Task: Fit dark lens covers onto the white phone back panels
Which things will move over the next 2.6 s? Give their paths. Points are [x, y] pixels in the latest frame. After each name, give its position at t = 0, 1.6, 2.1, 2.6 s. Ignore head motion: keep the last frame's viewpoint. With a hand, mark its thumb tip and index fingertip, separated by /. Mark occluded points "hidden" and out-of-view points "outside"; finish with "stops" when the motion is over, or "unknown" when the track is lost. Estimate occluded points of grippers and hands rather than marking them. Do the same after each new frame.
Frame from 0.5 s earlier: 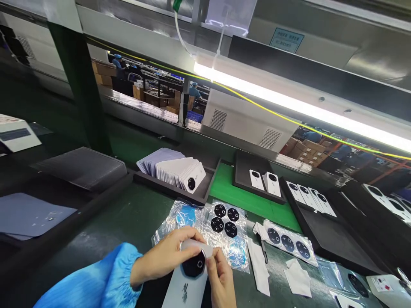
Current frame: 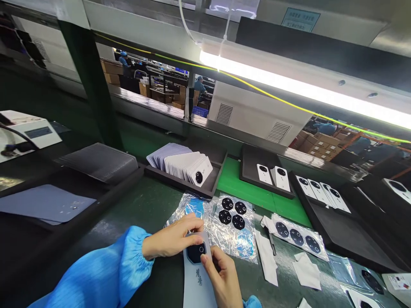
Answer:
white phone back panel with black lens cover: [198, 274] [207, 169] stops
left hand: [204, 235]/[193, 239] [209, 173]/[206, 170] [208, 180]/[208, 175] [206, 186]/[210, 185]
right hand: [200, 253]/[203, 270] [223, 252]/[210, 246] [223, 252]/[209, 248] [213, 255]/[206, 252]

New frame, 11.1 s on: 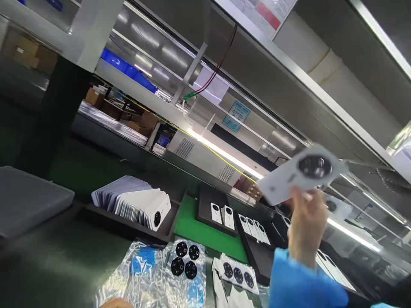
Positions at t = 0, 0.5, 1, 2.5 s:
white phone back panel with octagonal camera plate: [300, 175] outside outside outside
right hand: [291, 188]/[291, 189] outside outside outside

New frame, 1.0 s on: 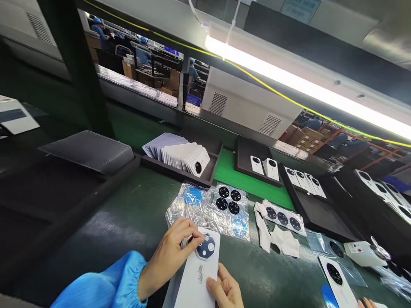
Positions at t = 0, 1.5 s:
white phone back panel with octagonal camera plate: [199, 274] [207, 289]
left hand: [205, 236]/[202, 244] [204, 269]/[215, 264]
right hand: [207, 277]/[200, 268] [217, 287]/[206, 279]

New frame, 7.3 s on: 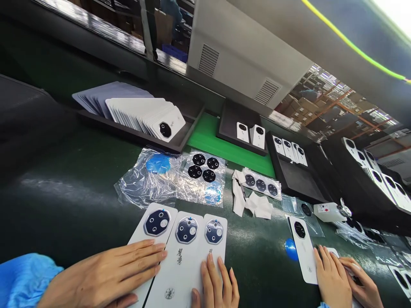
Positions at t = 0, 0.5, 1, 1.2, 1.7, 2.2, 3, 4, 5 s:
small dark piece of tape: hidden hidden hidden hidden hidden outside hidden [228, 244] [216, 240]

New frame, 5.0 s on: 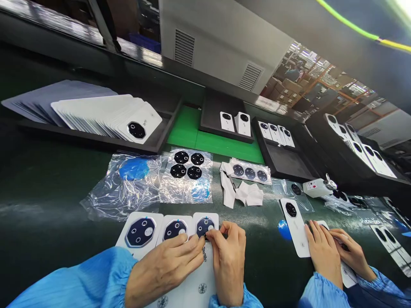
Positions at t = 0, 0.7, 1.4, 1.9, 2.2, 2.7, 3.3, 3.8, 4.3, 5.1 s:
small dark piece of tape: [206, 237] [207, 238] [224, 226] [210, 229] [200, 228] [201, 225] [204, 226] [221, 236] [203, 242] [176, 238]
left hand: [193, 251]/[202, 253] [194, 251]/[202, 252] [191, 243]/[197, 243] [189, 243]/[196, 244] [189, 242]/[196, 244] [188, 243]/[196, 245] [190, 242]/[197, 245] [168, 255]/[181, 258] [143, 264]/[164, 260] [149, 262]/[164, 258]
right hand: [220, 232]/[209, 235] [219, 232]/[208, 235] [232, 225]/[225, 233] [217, 227]/[210, 231] [209, 226]/[201, 230] [210, 224]/[199, 227] [212, 222]/[202, 230] [227, 237]/[223, 239] [207, 253]/[204, 243] [184, 236]/[174, 239]

